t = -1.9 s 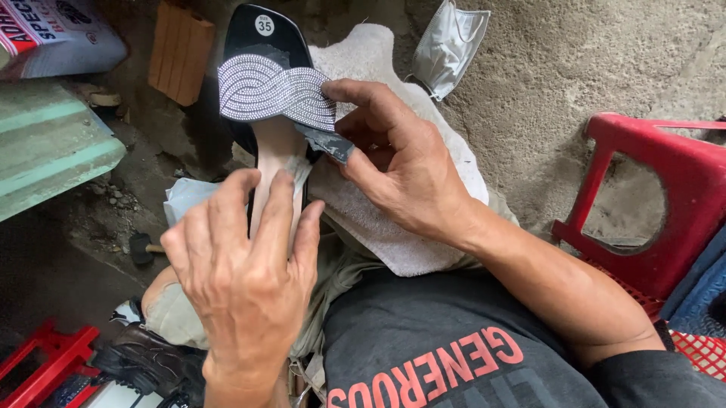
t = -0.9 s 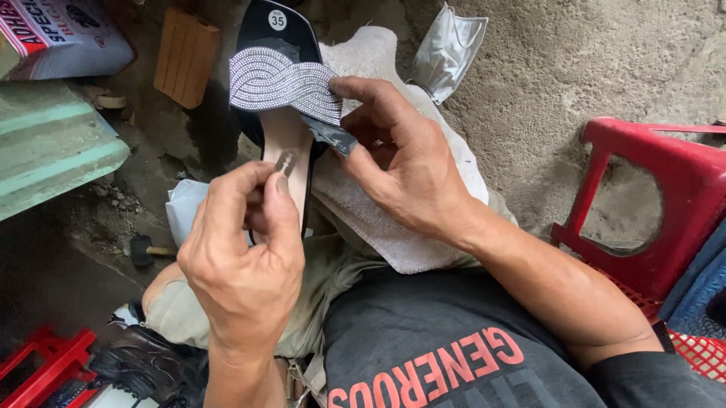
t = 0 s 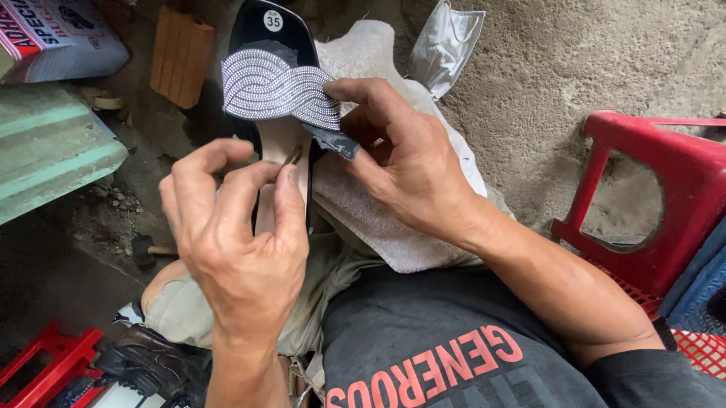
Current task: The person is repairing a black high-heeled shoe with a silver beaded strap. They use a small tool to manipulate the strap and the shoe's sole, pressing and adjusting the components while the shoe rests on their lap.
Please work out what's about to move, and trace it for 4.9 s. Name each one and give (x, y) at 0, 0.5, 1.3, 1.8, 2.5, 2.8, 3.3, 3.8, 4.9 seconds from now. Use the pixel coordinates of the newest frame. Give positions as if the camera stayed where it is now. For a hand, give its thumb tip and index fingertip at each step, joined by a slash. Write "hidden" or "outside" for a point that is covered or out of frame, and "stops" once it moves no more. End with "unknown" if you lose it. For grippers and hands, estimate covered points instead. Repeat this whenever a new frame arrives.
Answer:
black high-heeled sandal with silver beaded strap: (281, 119) (282, 118) (283, 116) (280, 114) (276, 125) (273, 128) (274, 132) (282, 131) (310, 116)
small razor blade: (294, 156) (303, 143) hidden hidden hidden hidden (296, 178) (288, 174) hidden
left hand: (284, 165)/(282, 174) (293, 147)/(296, 152) (301, 153)/(299, 157) (299, 168)/(285, 160) (295, 180)/(284, 182) (293, 186)/(286, 189) (288, 195)/(281, 195) (286, 188)/(281, 187) (331, 150)/(330, 154)
right hand: (356, 151)/(329, 93) (359, 151)/(331, 95) (349, 148)/(333, 95) (341, 151)/(332, 99) (353, 163)/(333, 107) (355, 167)/(330, 111) (359, 165)/(328, 110) (354, 158)/(331, 107) (360, 159)/(364, 108)

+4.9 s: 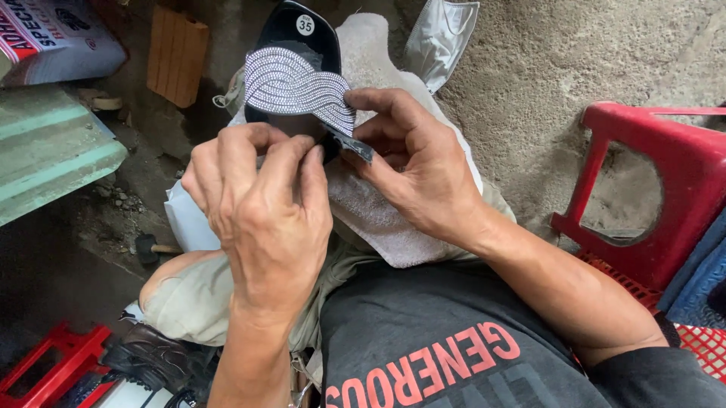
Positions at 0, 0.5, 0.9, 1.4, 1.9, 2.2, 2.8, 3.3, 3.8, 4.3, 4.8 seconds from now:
left hand: (314, 147)/(313, 151) (313, 143)/(305, 150) (312, 151)/(307, 152) (307, 155)/(305, 168) (311, 150)/(309, 159) (312, 149)/(308, 159) (310, 146)/(307, 154) (314, 155)/(303, 163) (314, 169)/(300, 171) (302, 163)/(292, 173) (306, 167)/(299, 179)
right hand: (345, 155)/(347, 104) (345, 157)/(348, 107) (344, 158)/(349, 107) (350, 156)/(351, 107) (355, 157)/(353, 108) (353, 157)/(351, 107) (345, 155)/(349, 107) (353, 159)/(350, 108) (347, 157)/(347, 110) (366, 161)/(353, 97) (357, 158)/(342, 166)

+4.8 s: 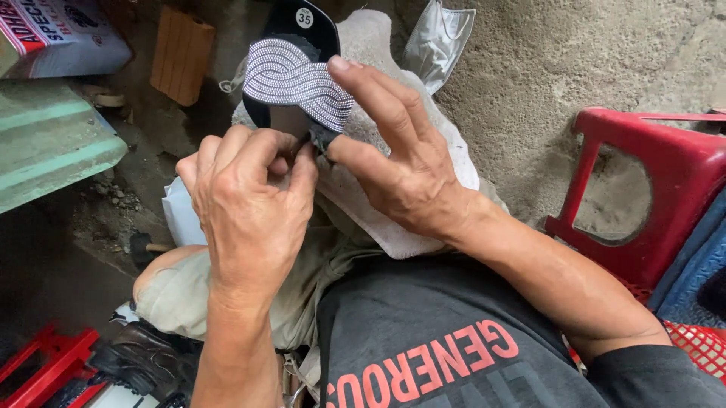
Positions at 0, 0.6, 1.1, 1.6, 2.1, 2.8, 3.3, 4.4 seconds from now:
black high-heeled sandal with silver beaded strap: (292, 107) (289, 111) (295, 121) (297, 119) (297, 117) (297, 117) (297, 115) (295, 124)
left hand: (305, 151)/(299, 162) (298, 152)/(298, 151) (295, 215)/(292, 209) (287, 189)/(281, 187) (296, 177)/(294, 181) (296, 166)/(298, 172) (296, 167)/(298, 168) (295, 171)/(298, 175)
right hand: (355, 139)/(340, 148) (343, 149)/(334, 143) (344, 155)/(341, 156) (344, 157)/(337, 159) (343, 159)/(342, 160) (344, 161)/(341, 158) (349, 157)/(344, 157) (345, 165)/(344, 163)

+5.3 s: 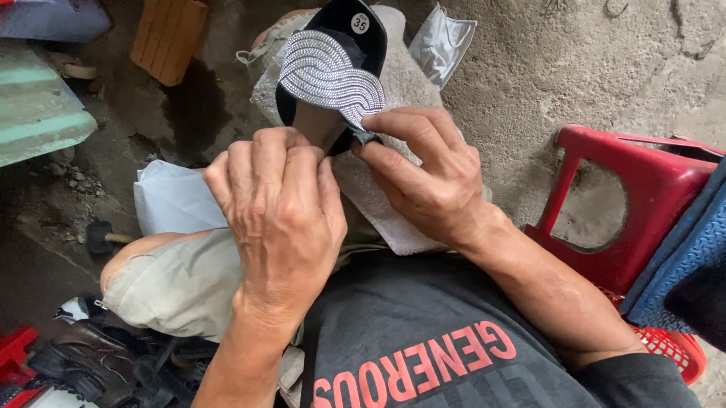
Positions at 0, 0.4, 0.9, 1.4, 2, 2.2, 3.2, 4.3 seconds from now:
left hand: (321, 156)/(316, 167) (322, 145)/(319, 159) (315, 133)/(317, 160) (320, 131)/(316, 161) (326, 132)/(326, 157) (328, 138)/(322, 161) (319, 136)/(330, 163) (330, 151)/(324, 171)
right hand: (367, 147)/(359, 142) (369, 150)/(370, 147) stops

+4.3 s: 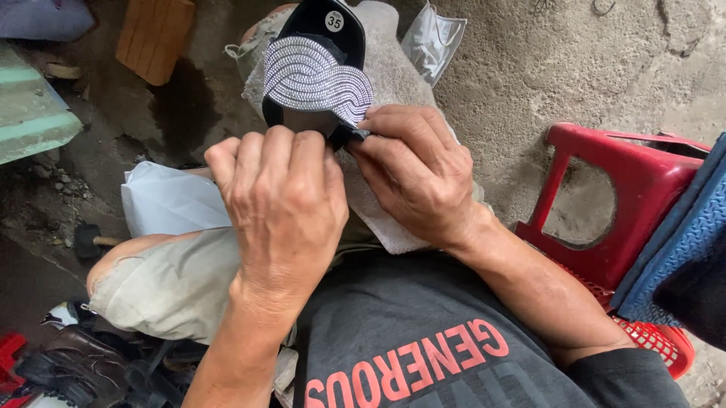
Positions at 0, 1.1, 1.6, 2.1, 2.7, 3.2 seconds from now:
black high-heeled sandal with silver beaded strap: (313, 104) (228, 260) (195, 289) (138, 335) (135, 331) (142, 322)
left hand: (319, 149)/(313, 169) (176, 337)/(188, 318) (61, 312)/(79, 293) outside/(37, 348) outside/(12, 318) outside/(21, 298)
right hand: (356, 143)/(362, 143) (265, 239)/(267, 237) (215, 264)/(216, 257) (181, 299)/(176, 290) (163, 288)/(162, 282) (163, 272)/(164, 271)

